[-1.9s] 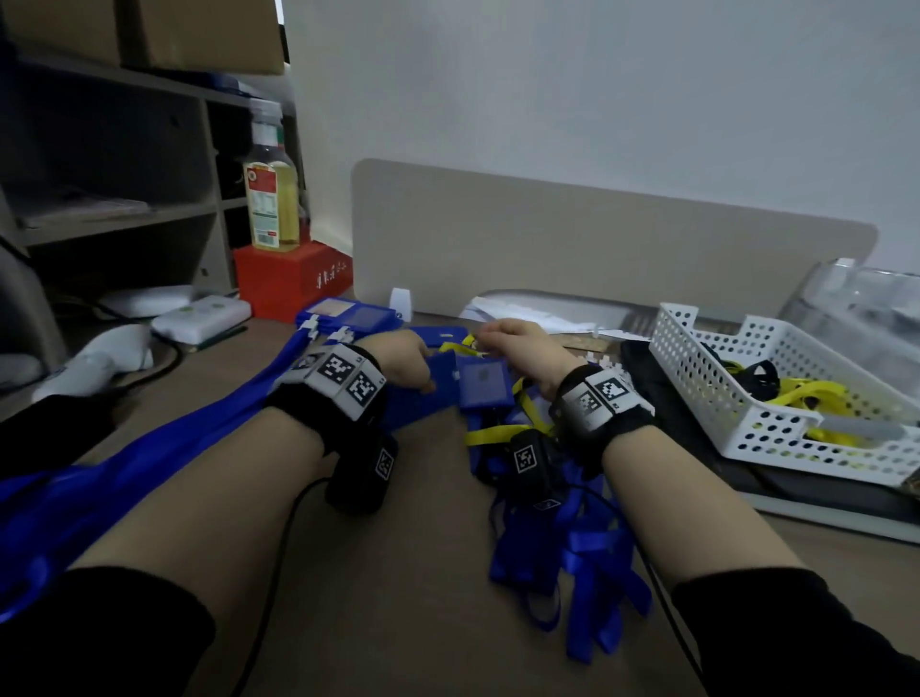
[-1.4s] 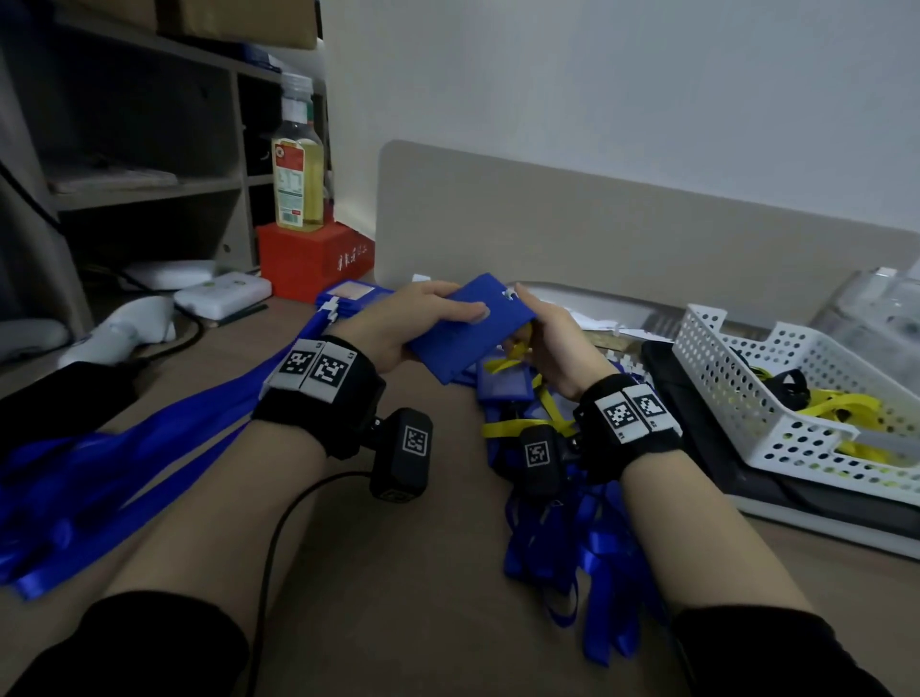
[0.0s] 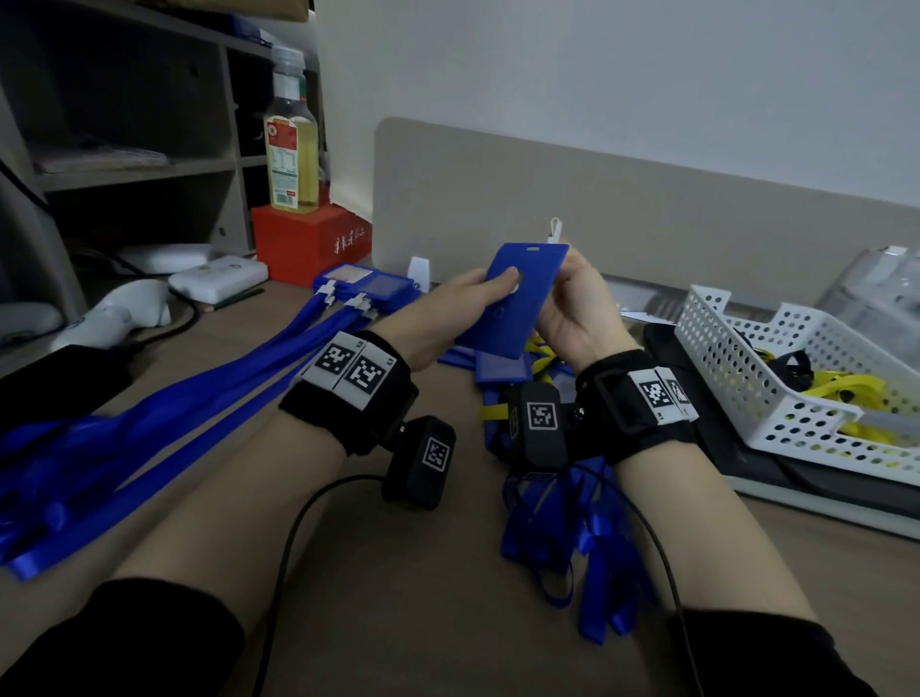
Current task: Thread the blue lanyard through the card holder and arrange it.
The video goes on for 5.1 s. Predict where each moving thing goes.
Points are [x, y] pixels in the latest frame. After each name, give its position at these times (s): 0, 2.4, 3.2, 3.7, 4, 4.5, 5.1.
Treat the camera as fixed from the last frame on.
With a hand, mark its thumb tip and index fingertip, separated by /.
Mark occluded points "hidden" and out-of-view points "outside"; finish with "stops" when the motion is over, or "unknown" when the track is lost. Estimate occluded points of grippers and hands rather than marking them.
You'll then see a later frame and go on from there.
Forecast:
blue card holder: [515, 297] [545, 302] [516, 307] [530, 301] [526, 305] stops
yellow lanyard: [542, 354] hidden [831, 381] stops
left hand: [519, 268]/[533, 290] [548, 278]/[556, 278] [521, 285]/[528, 285] [535, 280]/[542, 281] stops

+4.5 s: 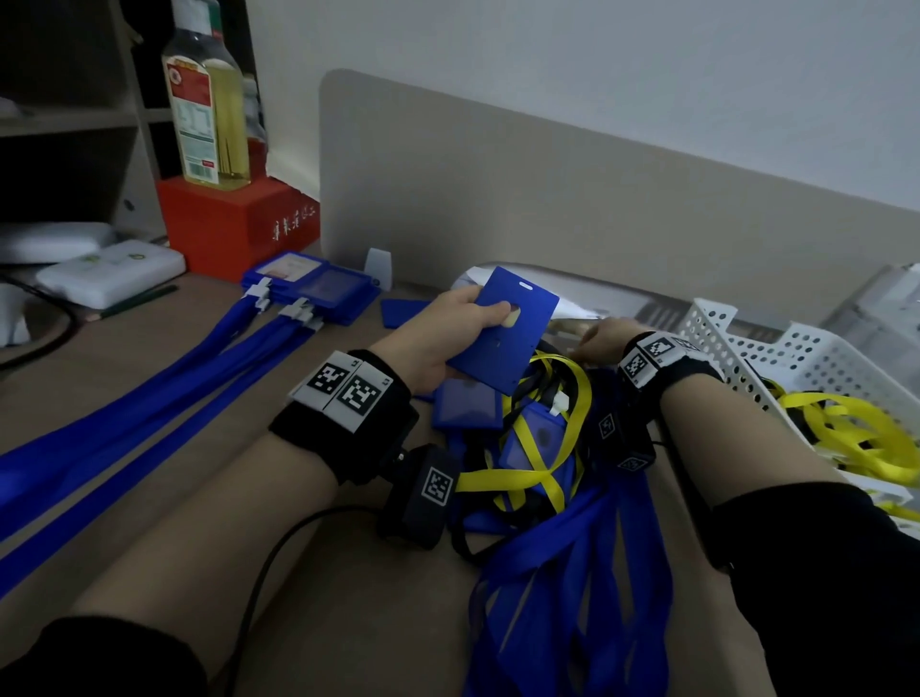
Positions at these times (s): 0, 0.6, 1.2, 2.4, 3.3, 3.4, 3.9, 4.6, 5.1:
blue card holder: [505, 329] [505, 338] [510, 350] [506, 371] [497, 380] [496, 381] [496, 384] [495, 392] [500, 395]
blue lanyard: hidden [608, 445] [605, 409] [581, 460] [583, 450] [583, 452] [583, 457] [568, 459] [562, 431]
left hand: [512, 303]/[519, 302] [514, 311]/[523, 311] [515, 326]/[501, 283] [531, 311]/[539, 337] [528, 320]/[533, 339] [532, 315]/[532, 338] [520, 323]/[532, 337] [517, 295]/[518, 354] [517, 300]/[525, 357]
right hand: [565, 356]/[579, 360] [587, 369]/[591, 372] [633, 292]/[620, 301] [552, 350]/[552, 364] [548, 331]/[528, 318] [547, 340]/[529, 315] [530, 336]/[518, 333] [524, 320]/[498, 342] [544, 329]/[522, 326]

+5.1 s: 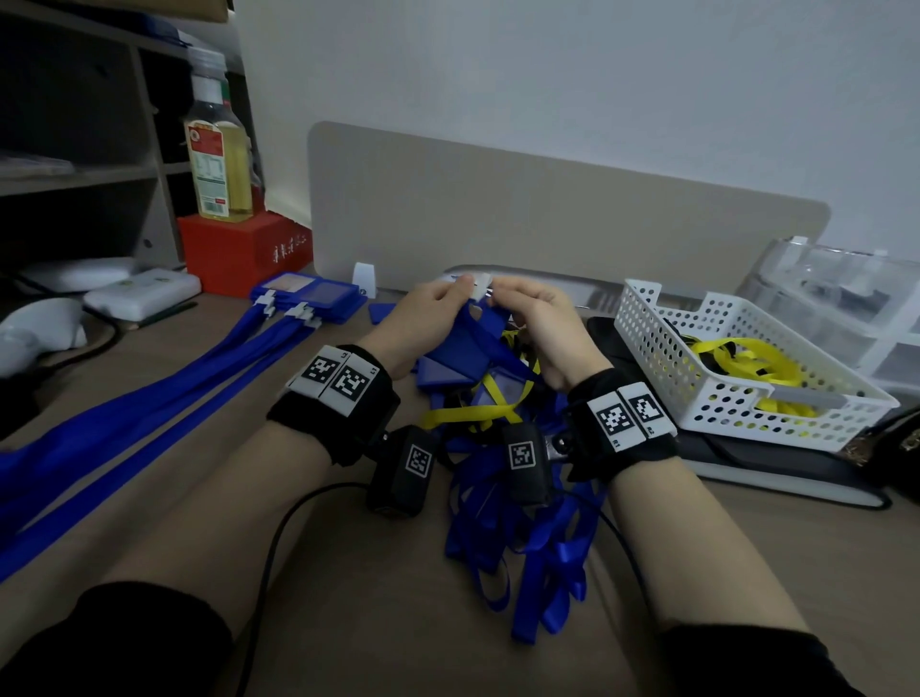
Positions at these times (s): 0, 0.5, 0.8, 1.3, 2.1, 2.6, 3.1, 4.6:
blue card holder: [466, 345] [471, 345] [471, 346] [471, 347] [468, 350] [473, 352] [464, 331] [474, 292]
blue lanyard: [515, 368] [518, 372] [518, 373] [517, 373] [503, 373] [503, 375] [488, 377] [495, 375]
left hand: [470, 271]/[482, 314] [478, 275]/[468, 318] [480, 277]/[468, 316] [479, 278]/[467, 313] [487, 287]/[479, 321] [493, 290]/[487, 323] [479, 308]/[489, 278] [461, 292]/[487, 292]
right hand: [493, 292]/[477, 291] [485, 293]/[477, 296] [490, 300]/[485, 303] [488, 298]/[486, 301] [497, 298]/[501, 308] [488, 296]/[496, 304] [520, 290]/[530, 294] [502, 286]/[498, 288]

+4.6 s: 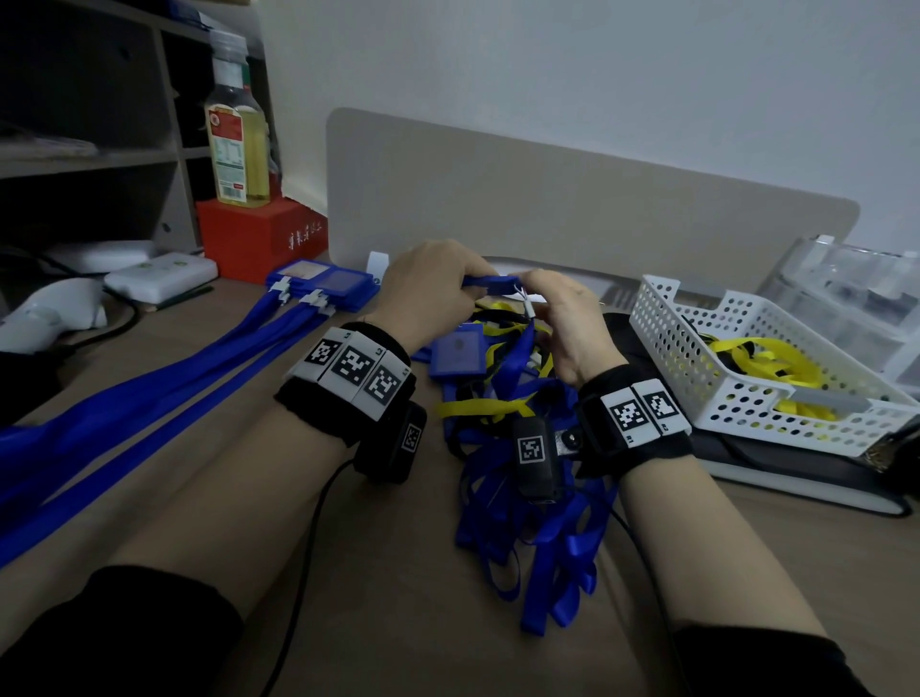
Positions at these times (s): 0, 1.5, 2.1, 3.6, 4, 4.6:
blue card holder: [490, 283] [550, 249] [467, 219] [291, 272] [287, 271] [298, 272]
blue lanyard: [509, 368] [464, 353] [303, 261] [147, 357] [136, 381] [192, 351]
left hand: [477, 283]/[504, 283] [470, 278]/[489, 298] [323, 234]/[325, 257] [4, 378]/[35, 389] outside [162, 326]/[152, 351]
right hand: [519, 278]/[514, 280] [539, 273]/[533, 271] [462, 242]/[461, 244] [293, 281]/[309, 283] [282, 273]/[300, 271] [328, 242]/[336, 250]

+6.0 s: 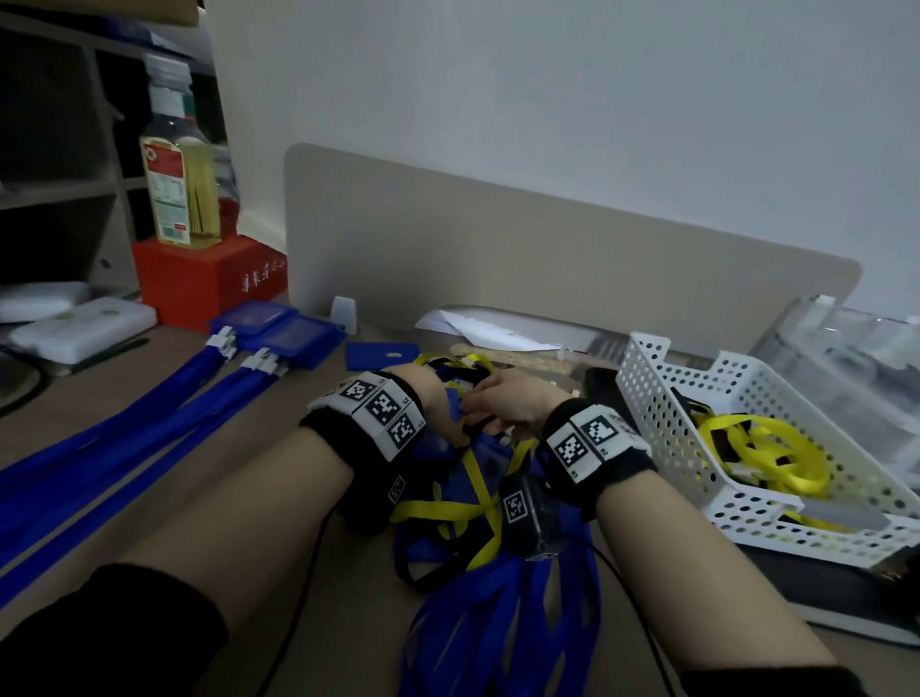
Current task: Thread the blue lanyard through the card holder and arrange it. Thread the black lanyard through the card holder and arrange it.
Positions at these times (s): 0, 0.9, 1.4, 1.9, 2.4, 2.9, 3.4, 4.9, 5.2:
blue card holder: [463, 408] [438, 404] [427, 404] [407, 393] [384, 396] [409, 388] [385, 380] [300, 325] [363, 357]
yellow lanyard: [457, 509] [447, 518] [448, 518] [446, 515] [452, 508] [455, 491] [460, 439] [438, 378] [487, 358]
left hand: [475, 433]/[426, 400] [430, 442]/[442, 359] [409, 422]/[440, 355] [394, 389]/[412, 340] [366, 411]/[399, 330] [381, 398]/[423, 328] [422, 342]/[428, 383] [356, 275]/[357, 319] [408, 306]/[400, 359]
right hand: [464, 403]/[465, 408] [478, 366]/[453, 381] [480, 357]/[479, 395] [469, 359]/[466, 397] [450, 381]/[455, 416] [465, 385]/[464, 390] [511, 339]/[493, 346] [430, 388]/[421, 413] [506, 351]/[483, 391]

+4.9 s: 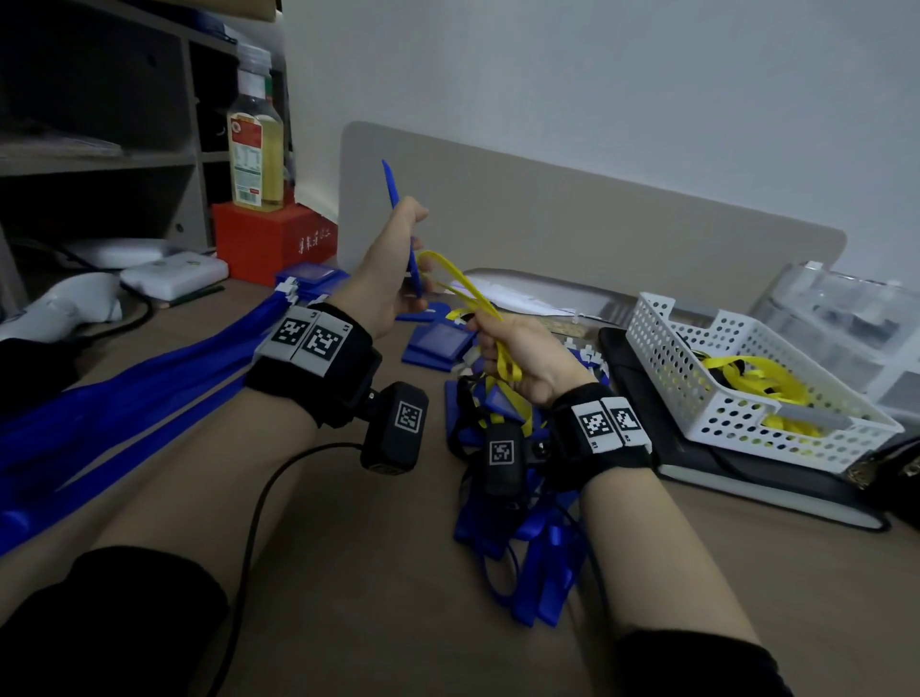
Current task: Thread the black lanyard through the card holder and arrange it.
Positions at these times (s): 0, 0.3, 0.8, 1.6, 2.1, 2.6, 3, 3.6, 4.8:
blue card holder: [401, 227] [436, 264] [524, 286] [506, 281] [492, 288] [511, 316] [512, 315] [492, 339] [473, 336]
yellow lanyard: [482, 305] [519, 296] [667, 295] [758, 382] stops
blue lanyard: hidden hidden hidden hidden hidden [574, 390] [580, 387] [557, 380] [538, 418]
left hand: [426, 209]/[424, 248] [463, 239]/[454, 285] [559, 263]/[541, 311] [534, 272]/[515, 294] [506, 326]/[488, 290] [506, 347]/[505, 291] [505, 346]/[505, 292] [502, 288]/[503, 320] [482, 298]/[481, 323]
right hand: [475, 312]/[469, 330] [538, 284]/[519, 314] [705, 273]/[687, 281] [585, 300]/[582, 302] [575, 341]/[565, 347] [559, 344]/[570, 344] [576, 339]/[580, 339] [548, 323]/[541, 311] [491, 315]/[485, 312]

